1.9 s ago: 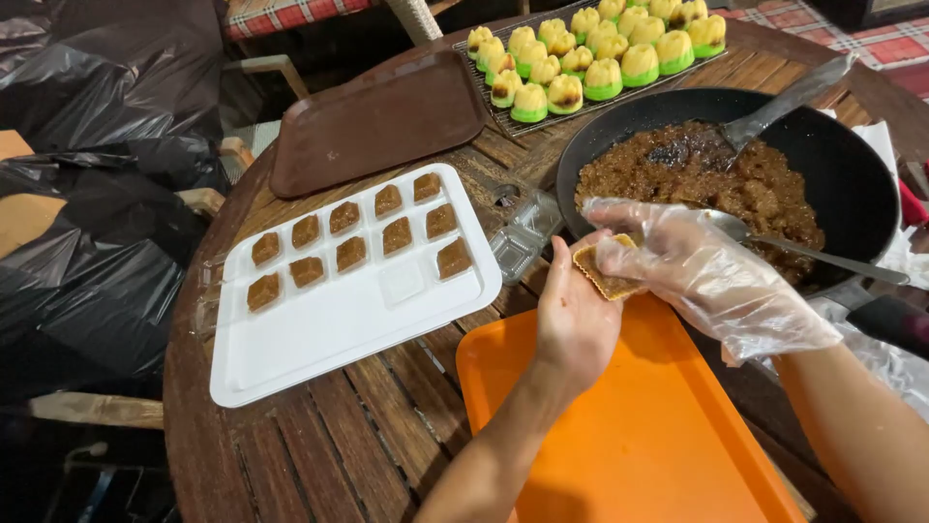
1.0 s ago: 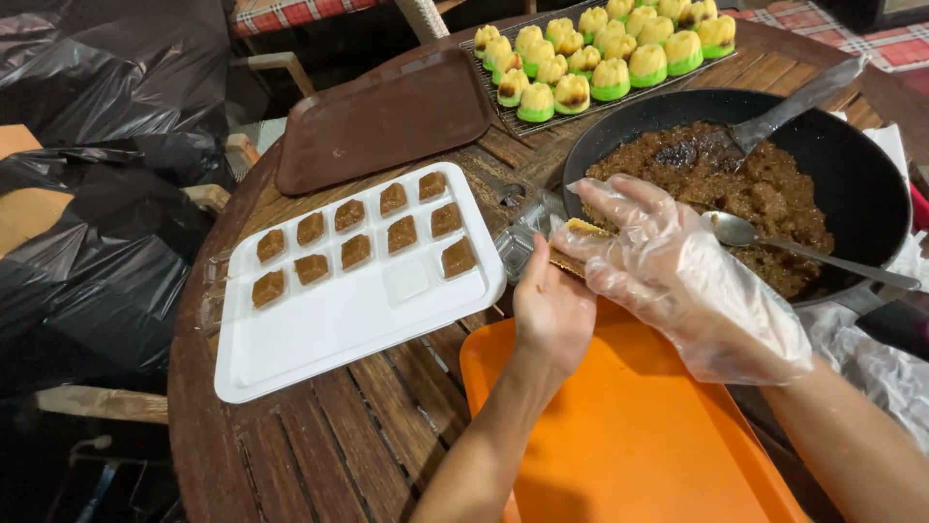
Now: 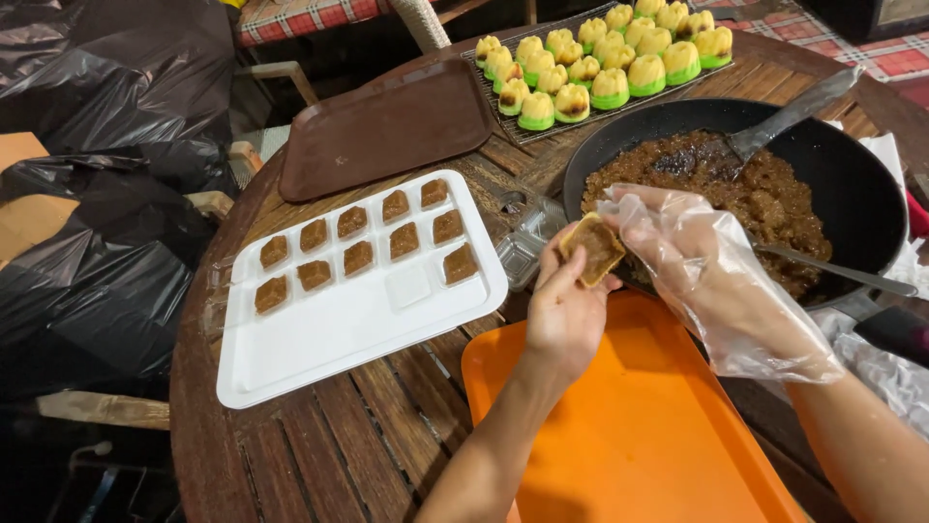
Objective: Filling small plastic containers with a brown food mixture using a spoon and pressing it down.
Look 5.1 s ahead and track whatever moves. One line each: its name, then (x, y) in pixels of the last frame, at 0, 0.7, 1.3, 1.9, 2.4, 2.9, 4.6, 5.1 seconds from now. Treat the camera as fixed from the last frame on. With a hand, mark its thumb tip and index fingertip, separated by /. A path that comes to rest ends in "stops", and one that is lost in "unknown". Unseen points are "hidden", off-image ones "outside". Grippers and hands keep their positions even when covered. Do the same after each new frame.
small yellow fluted mold: (591, 250) (586, 258) (580, 252) (586, 255) (573, 252) (571, 258) (573, 245) (568, 242)
left hand: (581, 255)/(575, 229) (569, 252)/(572, 223) (547, 242)/(565, 218) (554, 241)/(573, 218) (552, 238)/(571, 216) (549, 239)/(568, 216) (542, 235)/(565, 211) (531, 234)/(550, 205)
right hand: (631, 236)/(603, 212) (569, 294)/(565, 219) (638, 246)/(591, 192) (633, 244)/(579, 214) (581, 296)/(567, 217) (575, 305)/(551, 234) (572, 299)/(557, 224) (609, 261)/(583, 208)

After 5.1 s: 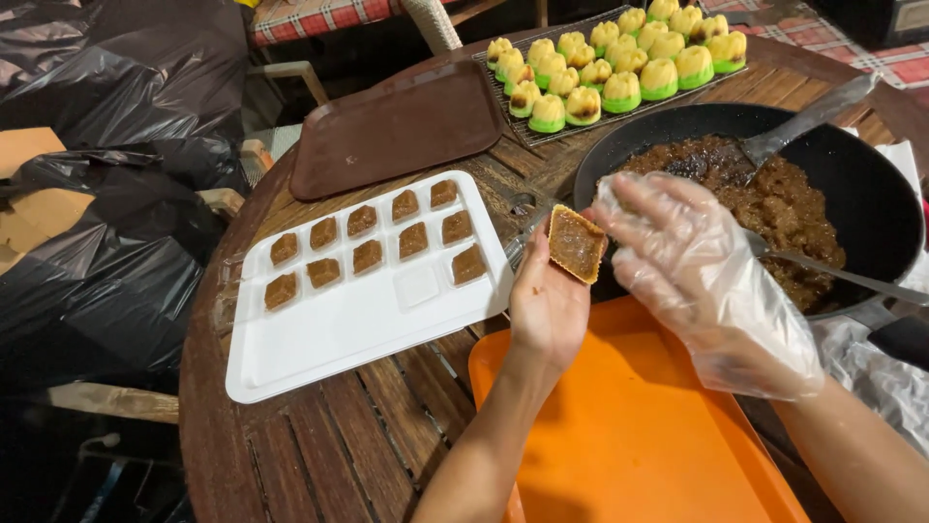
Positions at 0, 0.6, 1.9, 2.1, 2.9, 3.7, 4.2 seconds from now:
small yellow fluted mold: (576, 244) (590, 250) (608, 260) (613, 264) (580, 251) (573, 251) (589, 253)
left hand: (540, 235)/(560, 206) (551, 244)/(575, 216) (579, 249)/(594, 224) (585, 254)/(599, 228) (550, 239)/(569, 221) (547, 237)/(571, 216) (555, 238)/(576, 219)
right hand: (618, 263)/(593, 210) (724, 290)/(746, 303) (633, 256)/(633, 251) (637, 248)/(633, 250) (623, 236)/(596, 192) (623, 265)/(586, 244) (635, 245)/(598, 226)

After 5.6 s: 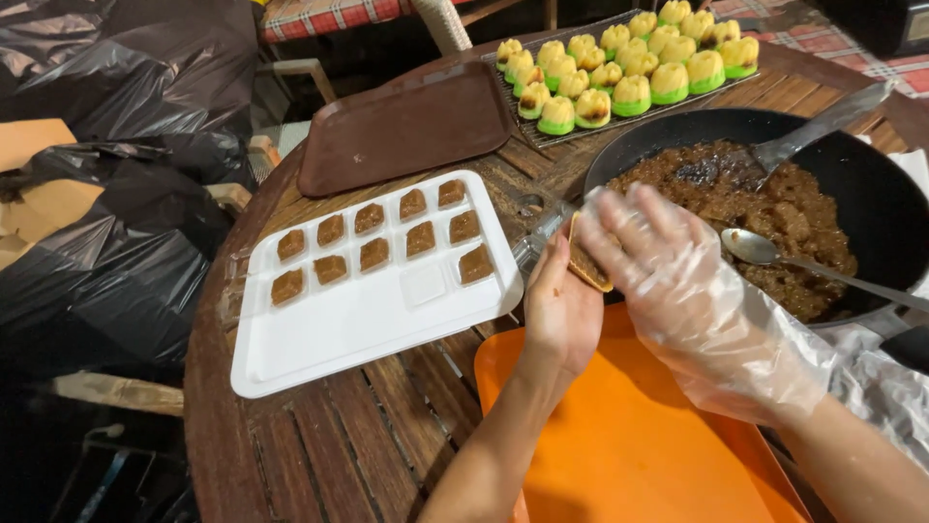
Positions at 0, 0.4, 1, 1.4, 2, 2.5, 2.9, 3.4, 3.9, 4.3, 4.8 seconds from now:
left hand: (565, 240)/(584, 214) (558, 237)/(579, 219) (565, 239)/(584, 216) (569, 246)/(584, 216) (549, 235)/(589, 226) (547, 237)/(582, 227) (539, 232)/(568, 214) (549, 233)/(578, 218) stops
right hand: (612, 260)/(588, 221) (629, 298)/(587, 249) (638, 295)/(631, 184) (637, 286)/(602, 219) (609, 279)/(609, 225) (623, 280)/(596, 229) (611, 282)/(596, 221) (598, 293)/(590, 230) (601, 301)/(593, 223) (590, 310)/(582, 231) (604, 301)/(574, 237)

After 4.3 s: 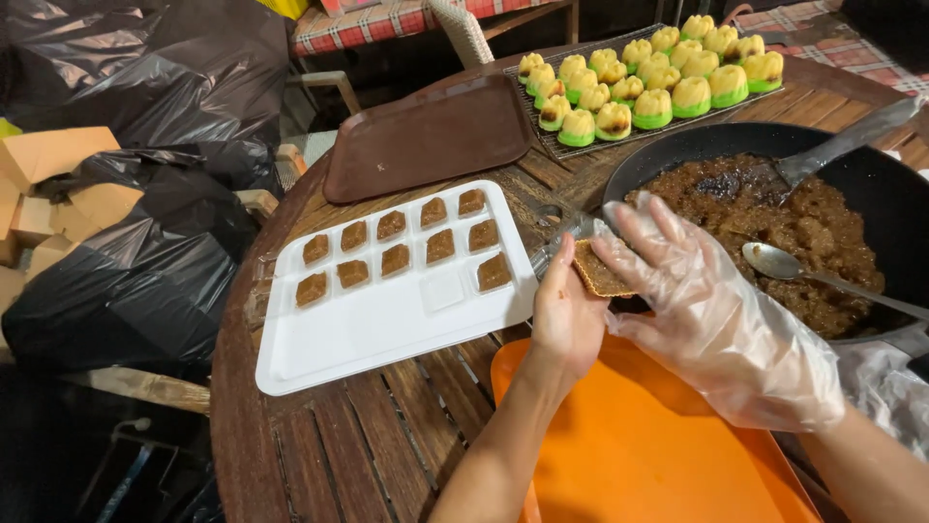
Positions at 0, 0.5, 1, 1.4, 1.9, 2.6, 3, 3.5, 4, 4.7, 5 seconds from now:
left hand: (569, 238)/(603, 219) (572, 239)/(587, 226) (577, 242)/(609, 225) (566, 236)/(606, 231) (561, 237)/(612, 232) (559, 236)/(588, 230) (550, 236)/(555, 234) (551, 239)/(575, 236) (569, 244)/(592, 229) (566, 243)/(569, 235) (573, 242)/(589, 245)
right hand: (607, 318)/(600, 240) (621, 310)/(592, 245) (622, 300)/(592, 249) (613, 325)/(621, 218) (615, 332)/(610, 226) (632, 314)/(629, 225) (612, 310)/(617, 240) (611, 318)/(608, 249) (608, 305)/(613, 233) (612, 310)/(612, 231) (657, 287)/(632, 221)

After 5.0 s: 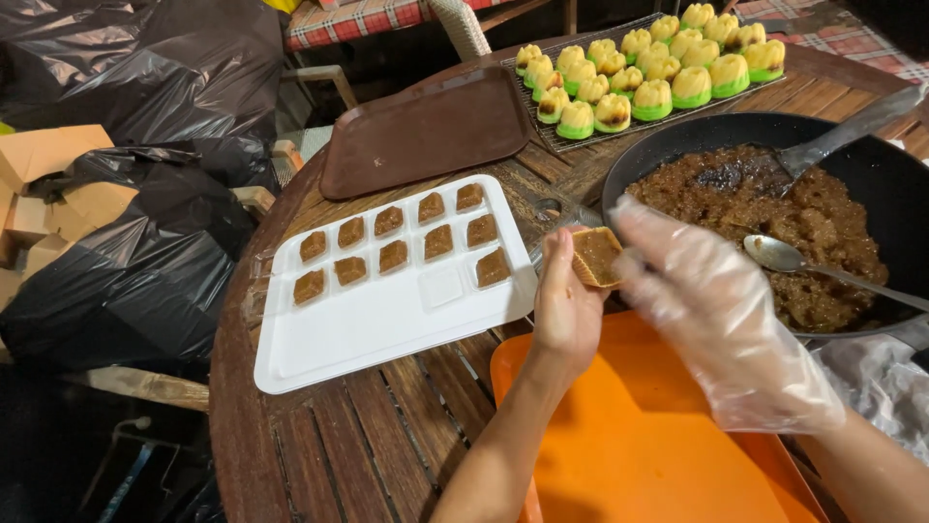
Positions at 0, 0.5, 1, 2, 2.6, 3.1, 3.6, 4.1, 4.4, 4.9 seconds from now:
small yellow fluted mold: (597, 257) (667, 298) (633, 334) (762, 304) (750, 323) (774, 322) (791, 332) (758, 321) stops
clear plastic clamshell container: (552, 238) (552, 238) (552, 238) (552, 238) (556, 211) (647, 394) (732, 473) (690, 458) stops
left hand: (569, 237)/(585, 240) (699, 325)/(672, 270) (603, 303)/(643, 295) (562, 324)/(562, 304) (545, 242)/(548, 244) (605, 433)/(610, 423) outside/(704, 486) outside/(762, 461) outside/(773, 453) outside/(792, 484)
right hand: (654, 282)/(628, 216) (665, 351)/(687, 247) (688, 315)/(644, 314) (800, 298)/(764, 272) (810, 320)/(748, 295) (788, 340)/(748, 295) (837, 316)/(779, 307) (801, 307)/(732, 296) stops

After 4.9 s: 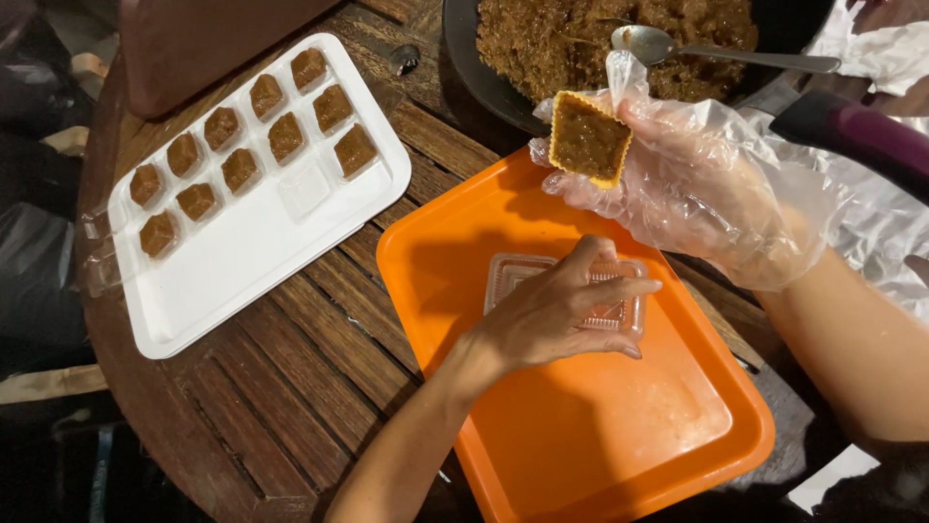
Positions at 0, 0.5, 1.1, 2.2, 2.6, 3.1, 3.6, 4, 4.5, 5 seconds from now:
small yellow fluted mold: (588, 139) (590, 142) (565, 181) (543, 178) (542, 180) (510, 191) (522, 222) (512, 235) (506, 232) (499, 226)
clear plastic clamshell container: (566, 296) (562, 275) (557, 300) (518, 314) stops
clear plastic clamshell container: hidden hidden hidden (488, 207) (497, 180) (484, 191) (502, 174) (498, 174) (491, 175) (507, 174)
left hand: (632, 356)/(656, 291) (614, 308)/(621, 292) (515, 259)/(523, 260) (480, 208)/(424, 170) (493, 209)/(484, 164) (475, 179)/(501, 186) (470, 180)/(518, 156) (501, 183)/(518, 161) (491, 184)/(512, 162) (479, 182)/(527, 161)
right hand: (624, 110)/(567, 119) (627, 116)/(561, 121) (595, 185)/(550, 154) (576, 175)/(544, 157) (583, 193)/(543, 167) (618, 286)/(537, 204) (526, 239)/(515, 189) (523, 246)/(503, 192) (498, 240)/(499, 165) (446, 225)/(440, 166)

